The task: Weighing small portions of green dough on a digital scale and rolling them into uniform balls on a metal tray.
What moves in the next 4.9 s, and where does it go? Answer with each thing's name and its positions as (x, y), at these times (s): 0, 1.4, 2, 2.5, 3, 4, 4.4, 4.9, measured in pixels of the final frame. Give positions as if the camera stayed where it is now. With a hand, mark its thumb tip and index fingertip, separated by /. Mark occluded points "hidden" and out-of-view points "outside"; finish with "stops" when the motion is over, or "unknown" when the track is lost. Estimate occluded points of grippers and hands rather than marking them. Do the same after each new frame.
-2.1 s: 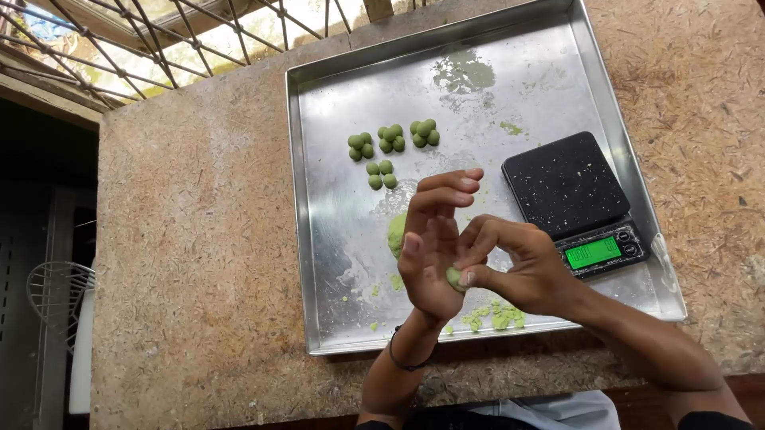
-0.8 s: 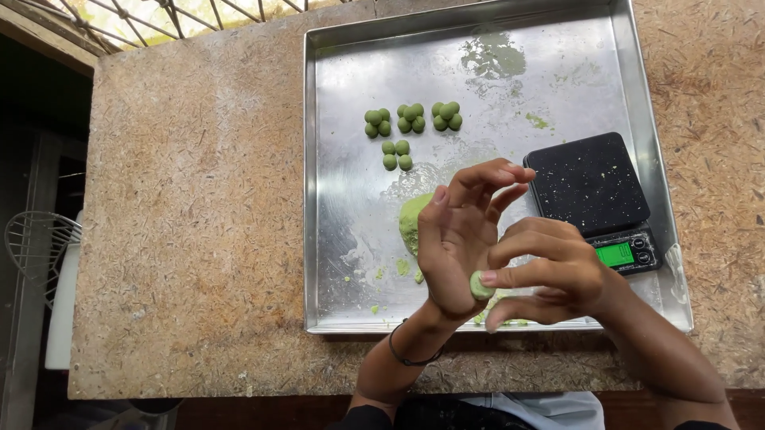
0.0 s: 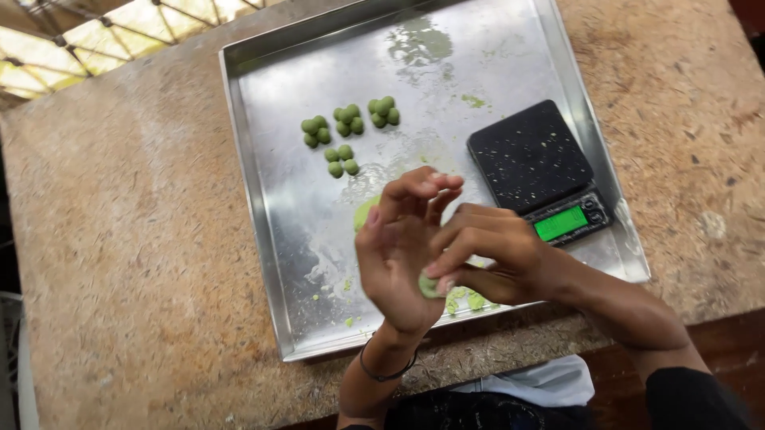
small green dough ball: (429, 284) (420, 298) (430, 299) (420, 271) (419, 281) (427, 291) (432, 287) (423, 287)
left hand: (368, 211)/(426, 193) (342, 220)/(398, 213) (366, 209)/(421, 203) (341, 217)/(395, 198) (348, 207)/(396, 199) (356, 214)/(397, 221) (368, 202)/(400, 210) (348, 217)/(388, 218)
right hand: (434, 284)/(431, 275) (430, 312)/(413, 293) (435, 322)/(442, 292) (425, 287)/(426, 264) (428, 289)/(422, 272) (441, 299)/(425, 286) (444, 308)/(438, 285) (464, 297)/(417, 284)

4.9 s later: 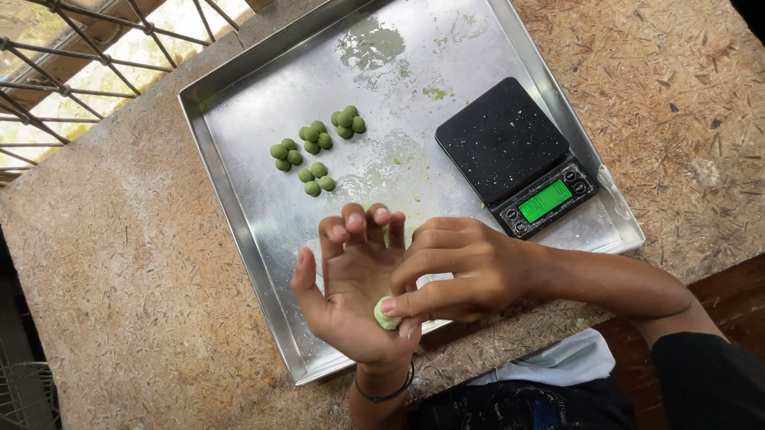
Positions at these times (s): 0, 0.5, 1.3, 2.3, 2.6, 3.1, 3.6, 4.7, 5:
small green dough ball: (387, 313) (402, 315) (397, 318) (394, 312) (396, 300) hidden hidden (487, 387) (481, 398)
left hand: (303, 255)/(341, 249) (325, 240)/(360, 239) (323, 267)/(369, 262) (325, 258)/(362, 257) (334, 278)/(372, 255) (408, 271)/(463, 197) (426, 341)/(463, 251) (468, 355)/(485, 277) (447, 344)/(485, 284)
right hand: (427, 317)/(384, 308) (419, 327)/(413, 310) (422, 309)/(394, 306) (422, 303)/(390, 303) (402, 300)/(401, 278) (499, 427)/(414, 327) outside/(425, 311) outside/(408, 387) outside/(423, 369)

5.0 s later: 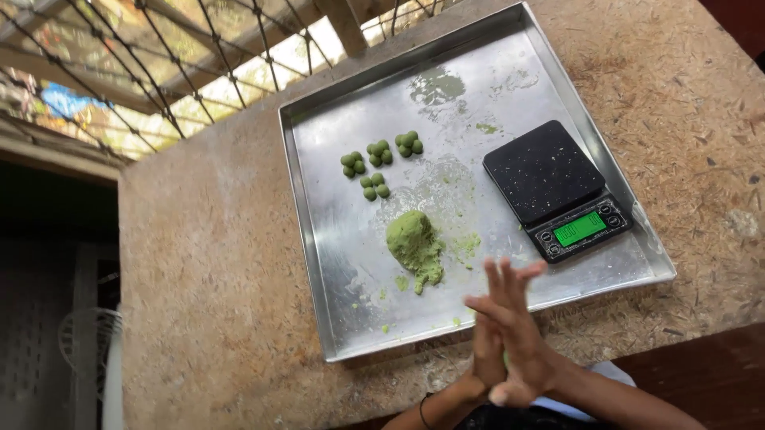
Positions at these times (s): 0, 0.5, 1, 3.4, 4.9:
small green dough ball: (499, 367) (490, 390) (496, 395) hidden hidden
left hand: (473, 316)/(513, 271) (460, 308)/(500, 279) (489, 328)/(531, 296) (445, 330)/(469, 264) (459, 338)/(489, 290)
right hand: outside/(448, 353) outside/(478, 357) outside/(463, 335) (483, 408)/(462, 331) (496, 423)/(457, 319)

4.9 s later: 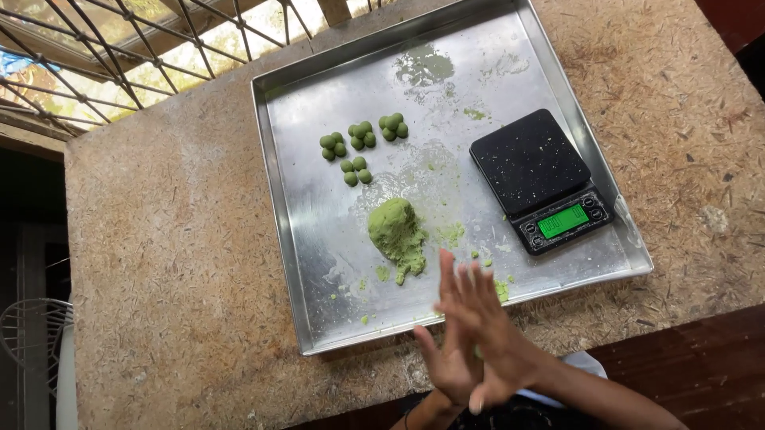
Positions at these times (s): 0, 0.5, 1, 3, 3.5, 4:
small green dough ball: hidden (489, 367) hidden hidden (465, 351) hidden
left hand: (443, 333)/(475, 283) (439, 339)/(468, 272) (426, 322)/(467, 269) (438, 299)/(456, 271) (404, 332)/(441, 261) (440, 333)/(469, 273)
right hand: (482, 422)/(444, 315) (461, 324)/(464, 297) outside/(426, 354) (487, 388)/(454, 332) outside/(434, 348) outside/(438, 339)

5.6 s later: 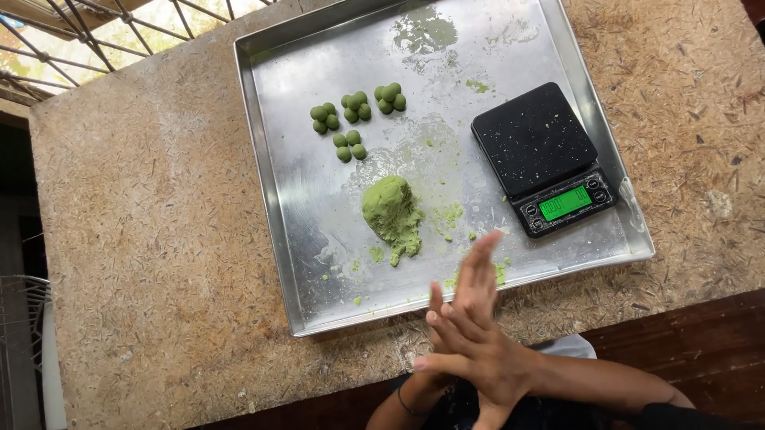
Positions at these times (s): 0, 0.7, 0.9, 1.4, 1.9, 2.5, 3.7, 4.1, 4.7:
left hand: (447, 287)/(483, 236) (451, 302)/(500, 255) (448, 393)/(460, 298) (414, 289)/(463, 233) (417, 288)/(462, 234) (433, 295)/(481, 245) (434, 294)/(478, 245) (435, 316)/(475, 252) (416, 296)/(468, 237)
right hand: outside/(413, 340) outside/(423, 329) outside/(420, 341) (477, 417)/(428, 342) (462, 376)/(435, 295) (465, 424)/(421, 315) (467, 421)/(423, 332) (466, 396)/(424, 313) (476, 415)/(426, 319)

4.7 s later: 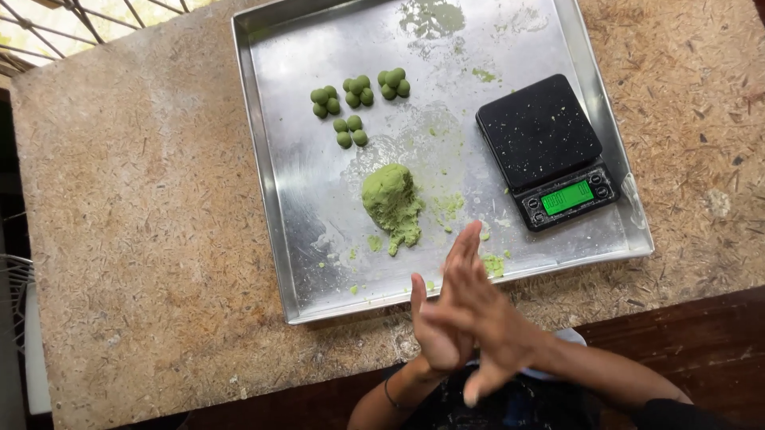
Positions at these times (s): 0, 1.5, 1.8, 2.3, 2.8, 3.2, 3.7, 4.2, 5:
small green dough ball: hidden (416, 284) (420, 286) (424, 291) (457, 304) (456, 308) (451, 315) hidden hidden
left hand: (416, 288)/(471, 231) (414, 284)/(413, 247) (419, 286)/(418, 250) (426, 290)/(429, 258) (486, 290)/(488, 279) (490, 299)/(492, 290) (483, 309)/(486, 300) (481, 324)/(484, 304) (471, 307)/(475, 289)
right hand: (473, 409)/(426, 312) (561, 233)/(554, 235) (524, 251)/(536, 226) (517, 272)/(534, 241) (500, 293)/(541, 263) (498, 303)/(548, 284) (494, 310)/(540, 287) (494, 313)/(541, 278) (491, 293)/(514, 245)

